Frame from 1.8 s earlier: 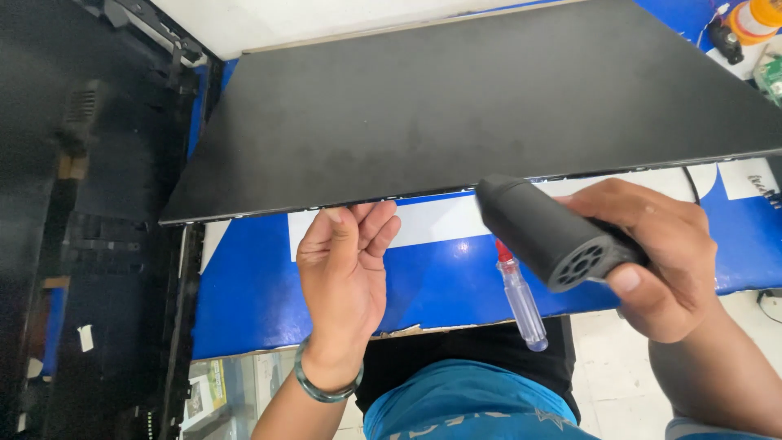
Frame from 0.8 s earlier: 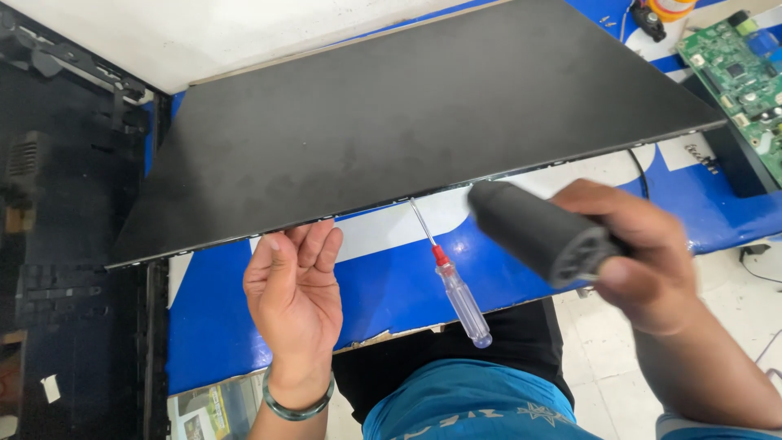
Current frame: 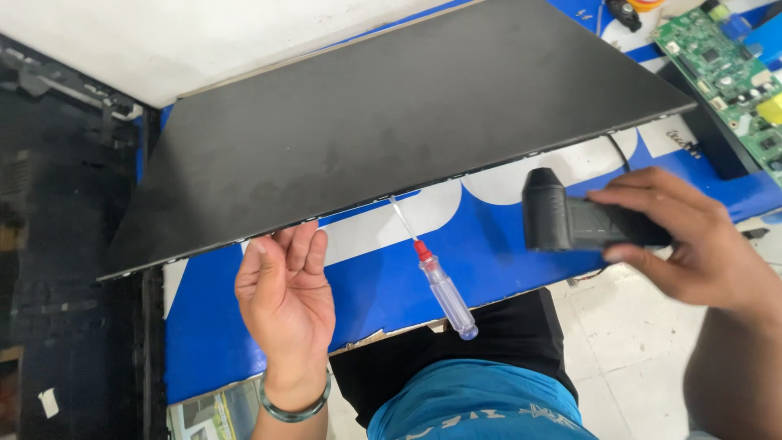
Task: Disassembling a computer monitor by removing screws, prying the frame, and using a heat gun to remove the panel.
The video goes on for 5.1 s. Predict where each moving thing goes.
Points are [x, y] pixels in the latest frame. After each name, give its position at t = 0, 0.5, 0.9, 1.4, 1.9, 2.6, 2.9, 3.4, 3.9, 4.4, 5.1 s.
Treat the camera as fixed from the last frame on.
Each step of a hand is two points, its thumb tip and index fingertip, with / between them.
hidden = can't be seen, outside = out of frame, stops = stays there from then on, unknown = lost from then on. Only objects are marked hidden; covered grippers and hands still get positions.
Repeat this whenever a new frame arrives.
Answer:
monitor display panel: [376, 125] [371, 125] [375, 131] [361, 130] [384, 128] [350, 129] [346, 133] [349, 131] [340, 132] [327, 137] [366, 121]
black heat gun: [577, 220] [657, 139] [663, 142] [662, 143] [662, 155] stops
clear and red screwdriver: [433, 269] [433, 269] [433, 269] [433, 269] [422, 277] [453, 274] [413, 221] [408, 233] [437, 255] [370, 243] [657, 186]
left hand: [262, 243]/[277, 213] [261, 240]/[272, 210] [257, 238]/[263, 204] [252, 237]/[254, 205] [256, 243]/[268, 216] [261, 234]/[281, 214] [258, 218]/[281, 237] [270, 214]/[277, 238] [272, 229]/[288, 253] [223, 230]/[276, 224] [211, 214]/[235, 226]
right hand: [612, 253]/[598, 191] [653, 155]/[698, 123] [651, 167]/[702, 145] [642, 176]/[714, 137] [423, 274]/[400, 291] [432, 278]/[430, 276] [382, 188]/[388, 169] [389, 164]/[394, 180] [383, 229]/[411, 214] [343, 177]/[383, 207] [606, 158]/[585, 174]

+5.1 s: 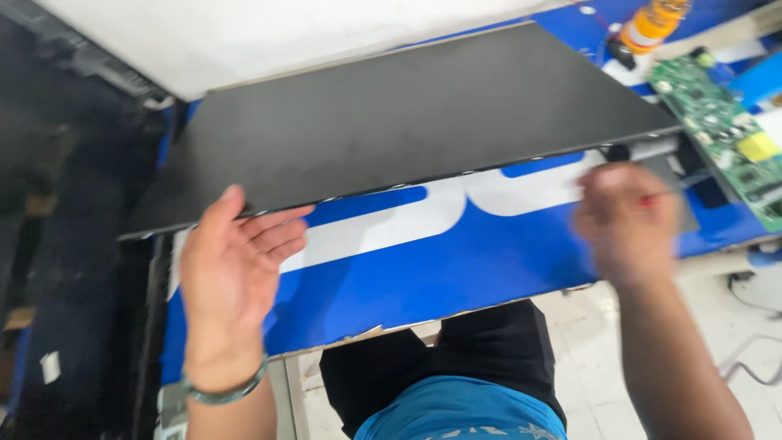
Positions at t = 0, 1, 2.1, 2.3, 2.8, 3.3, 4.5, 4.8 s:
monitor display panel: [389, 122] [394, 121] [394, 135] [398, 143] [410, 166] [401, 188] [391, 210] [305, 166]
clear and red screwdriver: [648, 203] [508, 180] [582, 162] [572, 201] [575, 218] [594, 221] [682, 338] [655, 321]
left hand: [238, 193]/[259, 206] [421, 165]/[451, 175] [321, 172]/[336, 153] [326, 176]/[339, 157] [391, 228]/[388, 202] [426, 292]/[404, 259] [312, 356]/[306, 312] [215, 320]/[199, 274]
right hand: [603, 174]/[583, 188] [484, 157]/[479, 209] [555, 148]/[543, 177] [548, 188]/[541, 216] [554, 196]/[541, 182] [552, 211]/[543, 189] [676, 343]/[566, 245] [651, 301]/[624, 249]

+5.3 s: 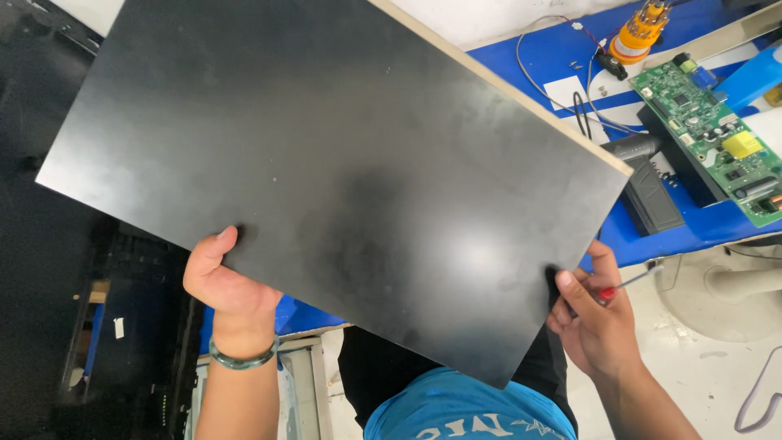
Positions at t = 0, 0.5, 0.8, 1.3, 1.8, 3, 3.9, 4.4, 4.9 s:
monitor display panel: [336, 165] [308, 63] [303, 68] [304, 83] [344, 75] [406, 100] [372, 146] [404, 255] [401, 245]
clear and red screwdriver: [606, 295] [613, 143] [623, 117] [659, 80] [726, 74] [710, 111] hidden hidden hidden
left hand: [226, 233]/[236, 202] [210, 177]/[218, 136] [212, 173]/[229, 133] [224, 198]/[254, 142] [228, 189]/[282, 126] [255, 184]/[319, 146] [58, 248]/[43, 193] [110, 327]/[136, 312] [188, 328]/[172, 324]
right hand: [566, 274]/[573, 244] [567, 135]/[599, 112] [585, 101]/[603, 70] [658, 42]/[631, 34] [724, 29]/outside [697, 69]/[685, 93] [697, 113]/[691, 64] unknown

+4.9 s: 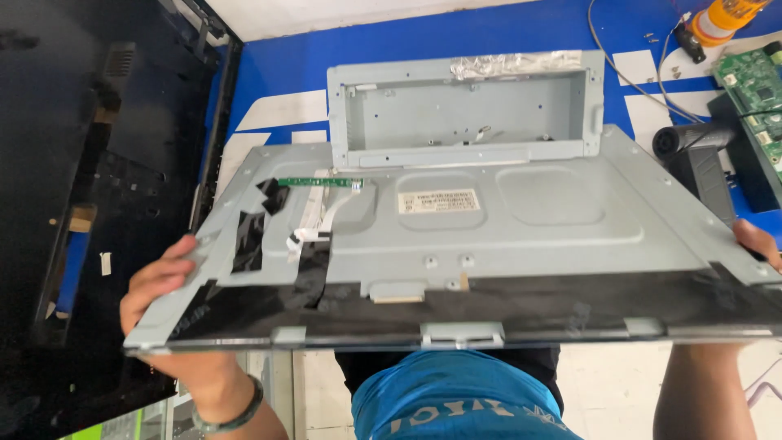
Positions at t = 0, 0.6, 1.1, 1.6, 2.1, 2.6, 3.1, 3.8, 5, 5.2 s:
monitor display panel: [446, 220] [425, 204] [466, 202] [448, 173] [438, 178] [442, 185] [439, 186] [445, 179] [435, 177] [432, 179]
clear and red screwdriver: hidden [734, 359] [709, 308] [689, 264] [671, 227] [685, 236] [681, 243] [680, 204] [521, 272] [517, 279]
left hand: [197, 287]/[178, 281] [233, 256]/[190, 252] [251, 276]/[215, 259] [243, 292]/[262, 283] [254, 307]/[260, 281] [254, 305]/[268, 295] [251, 321]/[270, 292] [431, 295]/[435, 264] [446, 253]/[449, 262] [440, 254]/[443, 263]

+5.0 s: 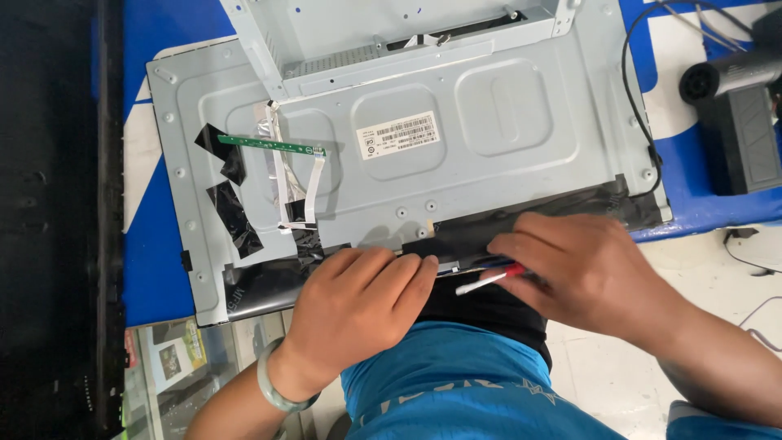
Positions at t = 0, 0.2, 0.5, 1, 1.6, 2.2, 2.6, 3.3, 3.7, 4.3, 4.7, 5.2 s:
clear and red screwdriver: [513, 270] [508, 275] [667, 264] [562, 190] [456, 237] [465, 230] [436, 217] [438, 218] [351, 199] [328, 198] [328, 232] [348, 346]
narrow green circuit board with ribbon cable: [271, 144] [271, 144] [271, 144] [271, 144] [271, 144] [271, 144] [267, 143] [237, 135] [246, 134] [234, 122] [226, 132] [233, 133]
short black tape strip: [308, 242] [308, 242] [308, 242] [308, 242] [308, 242] [308, 242] [308, 242] [308, 242] [308, 242] [300, 235] [295, 267] [295, 306]
left hand: [421, 255]/[425, 267] [415, 255]/[419, 267] [395, 272]/[396, 253] [338, 306]/[323, 261] [311, 296]/[295, 258] [324, 280]/[306, 266] [299, 246]/[304, 232] [286, 222]/[291, 210] [290, 213]/[292, 217] [268, 224]/[275, 195] [252, 239]/[266, 190] [288, 305]/[299, 283]
right hand: [484, 273]/[498, 253] [484, 268]/[494, 252] [620, 224]/[610, 205] [553, 205]/[552, 184] [444, 245]/[434, 236] [457, 240]/[449, 227] [427, 230]/[422, 215] [415, 231]/[415, 222] [336, 209]/[323, 199] [312, 204]/[332, 211] [309, 238]/[311, 238] [308, 320]/[318, 320]

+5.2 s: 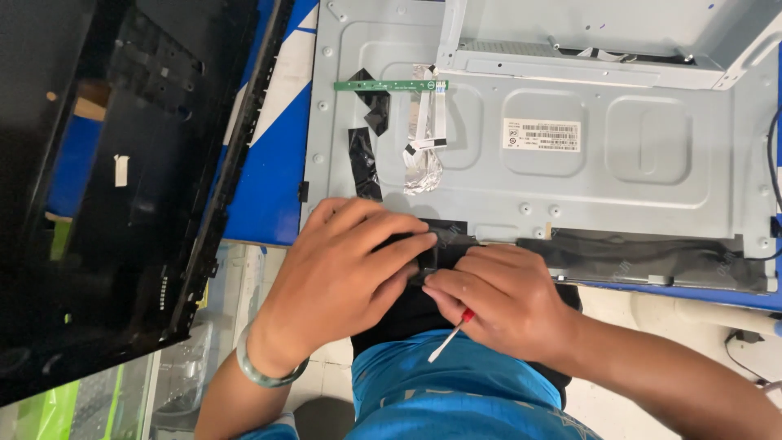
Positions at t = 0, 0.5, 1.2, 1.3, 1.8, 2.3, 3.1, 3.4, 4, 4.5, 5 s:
clear and red screwdriver: [467, 317] [596, 215] [534, 231] [522, 232] [514, 222] [511, 230] [507, 231] [505, 232] [513, 234] [516, 229] [576, 224]
short black tape strip: [428, 263] [436, 222] [446, 197] [442, 221] [435, 212] [434, 213] [433, 218] [437, 218] hidden hidden hidden
left hand: [412, 262]/[431, 243] [427, 225]/[413, 224] [445, 227]/[440, 176] [428, 219]/[448, 173] [427, 216]/[442, 173] [427, 218]/[442, 175] [412, 223]/[440, 179] [420, 223]/[445, 181] [467, 245]/[479, 220] [480, 224]/[465, 234] [497, 258]/[497, 230]
right hand: [430, 281]/[439, 284] [555, 237]/[579, 190] [537, 241]/[546, 240] [534, 236]/[536, 230] [529, 224]/[530, 226] [527, 232]/[541, 243] [521, 239]/[521, 240] [518, 237]/[519, 239] [520, 235]/[519, 236] [527, 234]/[530, 235] [568, 244]/[568, 220]

